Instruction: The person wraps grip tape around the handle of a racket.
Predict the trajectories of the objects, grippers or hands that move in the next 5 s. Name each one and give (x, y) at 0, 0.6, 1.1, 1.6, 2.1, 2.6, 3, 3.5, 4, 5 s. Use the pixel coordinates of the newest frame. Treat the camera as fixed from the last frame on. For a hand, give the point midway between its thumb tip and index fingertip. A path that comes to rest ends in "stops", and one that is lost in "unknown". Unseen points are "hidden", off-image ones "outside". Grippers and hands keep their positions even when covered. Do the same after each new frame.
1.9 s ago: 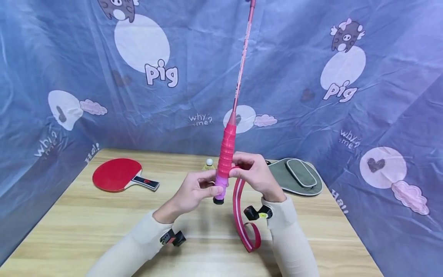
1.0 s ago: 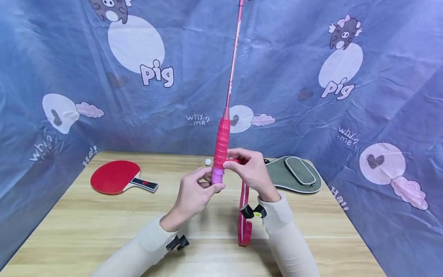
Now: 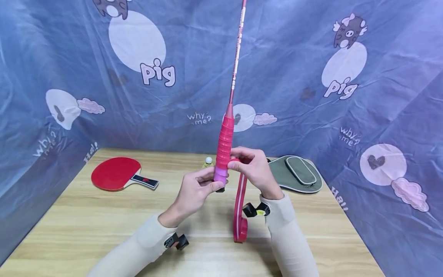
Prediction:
pink badminton racket: (229, 111) (238, 113) (235, 116) (229, 110) (226, 109) (225, 110) (224, 110) (226, 111) (229, 109) (238, 113)
pink-red grip tape: (239, 204) (234, 201) (232, 204) (234, 198) (233, 197) (233, 197) (236, 199) (235, 200) (237, 204) (238, 206)
left hand: (228, 178) (230, 180) (232, 192) (226, 175) (225, 175) (224, 174) (226, 173) (227, 177) (229, 180) (232, 187)
right hand: (229, 160) (232, 164) (233, 173) (230, 159) (224, 156) (223, 159) (225, 159) (226, 163) (229, 166) (235, 174)

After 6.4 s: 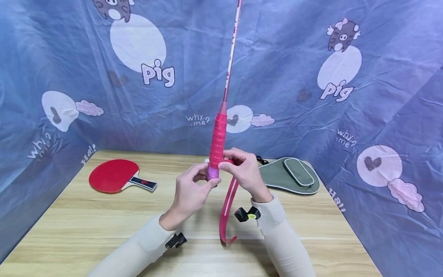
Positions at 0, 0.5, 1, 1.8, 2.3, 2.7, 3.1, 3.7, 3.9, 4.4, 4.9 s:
pink-red grip tape: (228, 200) (224, 195) (224, 195) (222, 199) (225, 193) (226, 189) (226, 191) (225, 192) (225, 192) (226, 194) (223, 197)
left hand: (221, 174) (220, 172) (222, 175) (223, 184) (222, 170) (221, 173) (219, 171) (220, 171) (220, 171) (223, 173) (225, 177)
right hand: (220, 160) (220, 160) (223, 161) (223, 170) (226, 162) (219, 159) (217, 159) (219, 160) (219, 160) (222, 161) (223, 165)

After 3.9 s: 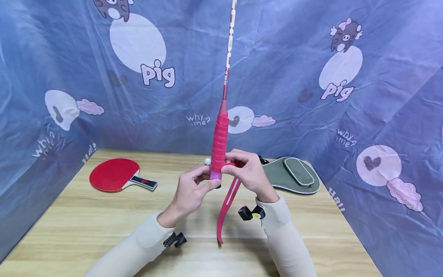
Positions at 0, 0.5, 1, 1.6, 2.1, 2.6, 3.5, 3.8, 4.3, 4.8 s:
pink badminton racket: (224, 107) (223, 106) (231, 109) (236, 109) (229, 102) (234, 108) (228, 103) (237, 101) (241, 100) (242, 100)
pink-red grip tape: (229, 197) (230, 200) (228, 203) (224, 201) (227, 189) (236, 193) (239, 198) (240, 196) (239, 197) (234, 200)
left hand: (224, 176) (226, 178) (229, 182) (230, 182) (228, 178) (228, 179) (229, 184) (230, 185) (230, 184) (230, 188)
right hand: (223, 164) (226, 166) (228, 171) (228, 171) (225, 162) (227, 166) (230, 168) (232, 170) stops

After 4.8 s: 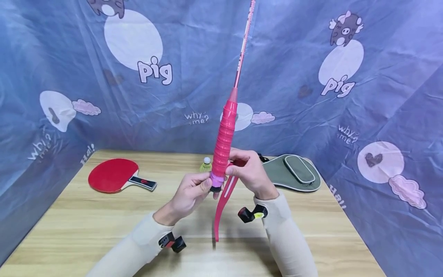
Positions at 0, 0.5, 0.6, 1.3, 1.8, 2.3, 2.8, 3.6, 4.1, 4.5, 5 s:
pink badminton racket: (233, 95) (234, 95) (233, 95) (222, 98) (229, 100) (222, 97) (229, 96) (234, 102) (237, 101) (230, 98) (226, 95)
pink-red grip tape: (225, 195) (223, 195) (223, 193) (229, 190) (230, 183) (234, 189) (232, 191) (229, 197) (231, 191) stops
left hand: (221, 183) (226, 177) (224, 173) (221, 173) (221, 174) (227, 181) (226, 180) (229, 180) (225, 175) (223, 177) (221, 174)
right hand: (226, 165) (226, 163) (226, 161) (220, 158) (222, 163) (227, 167) (227, 167) (228, 172) (225, 165) (221, 167) (221, 165)

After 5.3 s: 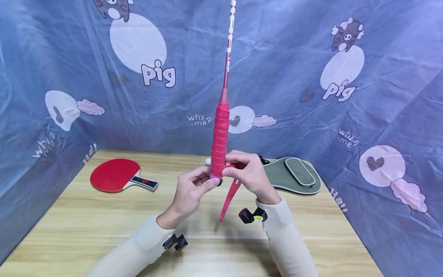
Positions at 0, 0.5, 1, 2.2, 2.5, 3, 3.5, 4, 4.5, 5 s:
pink badminton racket: (224, 96) (235, 98) (231, 98) (232, 95) (227, 97) (220, 95) (211, 94) (229, 95) (243, 95) (236, 96)
right hand: (222, 168) (225, 172) (226, 176) (223, 166) (222, 167) (224, 167) (225, 167) (227, 174) (230, 169) (226, 169)

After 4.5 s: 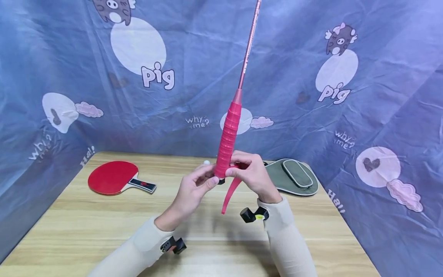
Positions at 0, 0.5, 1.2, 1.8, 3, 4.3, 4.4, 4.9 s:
pink badminton racket: (237, 97) (231, 98) (216, 92) (224, 90) (198, 96) (192, 95) (193, 95) (203, 99)
pink-red grip tape: (233, 185) (235, 185) (229, 185) (227, 183) (231, 189) (225, 189) (225, 189) (225, 194)
left hand: (224, 175) (223, 178) (214, 171) (213, 172) (219, 175) (211, 170) stops
right hand: (226, 169) (222, 169) (220, 166) (219, 166) (220, 170) (212, 172) (213, 173) (215, 178)

